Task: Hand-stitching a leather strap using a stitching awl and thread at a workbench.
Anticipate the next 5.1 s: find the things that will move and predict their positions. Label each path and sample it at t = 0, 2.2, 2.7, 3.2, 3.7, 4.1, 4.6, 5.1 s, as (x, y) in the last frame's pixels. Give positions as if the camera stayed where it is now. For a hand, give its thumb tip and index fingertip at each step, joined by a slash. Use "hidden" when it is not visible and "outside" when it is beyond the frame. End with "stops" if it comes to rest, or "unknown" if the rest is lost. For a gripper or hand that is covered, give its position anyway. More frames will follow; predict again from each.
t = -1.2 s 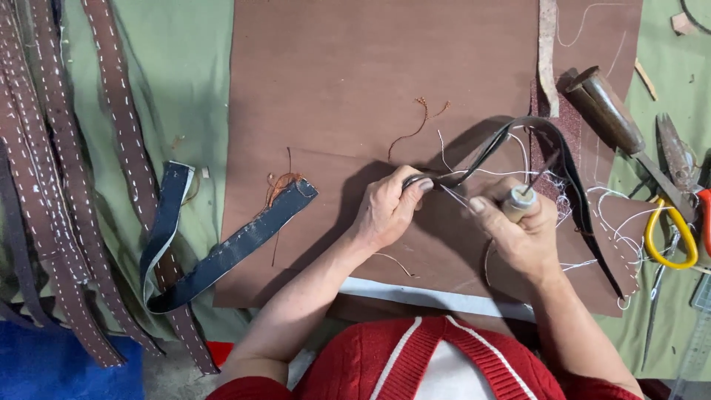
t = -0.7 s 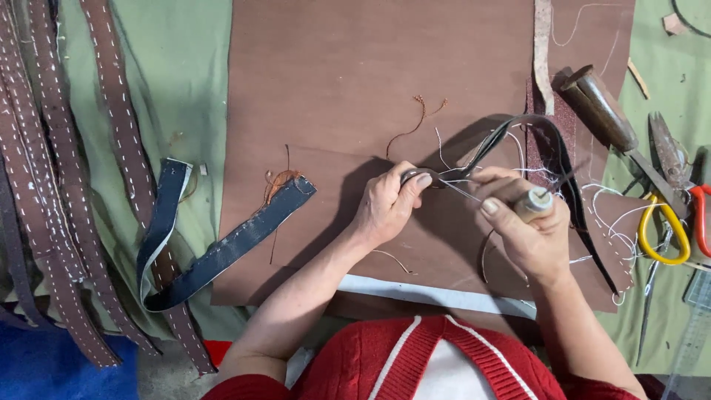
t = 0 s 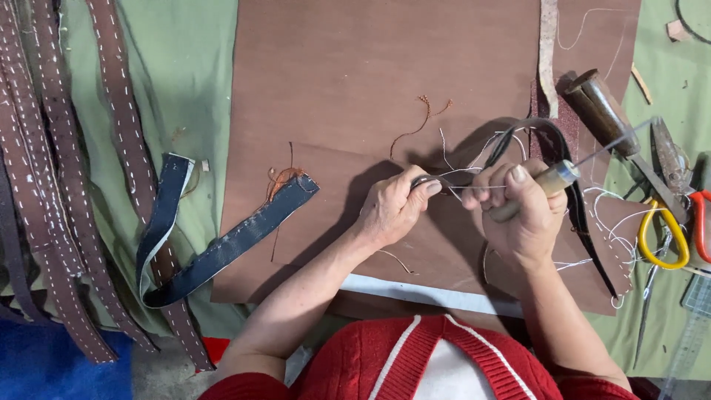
brown leather strap with white stitching: (531, 123) (542, 119) (540, 120) (537, 119) (542, 123) (541, 123) (536, 126) (545, 136)
wooden-handled stitching awl: (559, 177) hidden hidden (488, 180) (423, 220) (402, 210) (406, 236) (495, 212)
white stitching thread: (464, 187) hidden hidden (442, 162) (412, 189) (394, 193) (404, 201) (434, 218)
left hand: (435, 182)/(428, 191) (422, 166)/(425, 161) (421, 168)/(425, 158) (419, 164)/(427, 156) (415, 158)/(426, 149) (425, 174)/(419, 147) (418, 164)/(421, 154) (417, 164)/(421, 158)

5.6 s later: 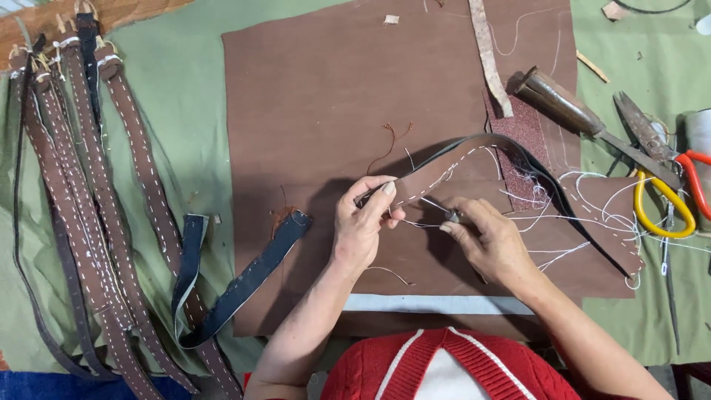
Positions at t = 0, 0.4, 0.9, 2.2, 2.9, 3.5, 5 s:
brown leather strap with white stitching: (498, 140) (494, 142) (489, 139) (545, 119) (554, 122) (502, 125) (508, 124)
wooden-handled stitching awl: (453, 216) (436, 201) hidden hidden hidden hidden (431, 199)
white stitching thread: (421, 224) (419, 222) (427, 207) (447, 224) (445, 219) hidden (401, 225)
left hand: (392, 186)/(396, 178) (393, 186)/(397, 177) (409, 193)/(415, 184) (431, 205)/(436, 201) (432, 195)/(439, 196) (400, 180)/(413, 189) (379, 183)/(379, 182)
right hand: (444, 227)/(443, 204) (426, 210)/(428, 191) (403, 208)/(408, 199) (454, 180)/(437, 181) (455, 177)/(440, 168) (431, 189)/(412, 192) (419, 205)/(424, 189)

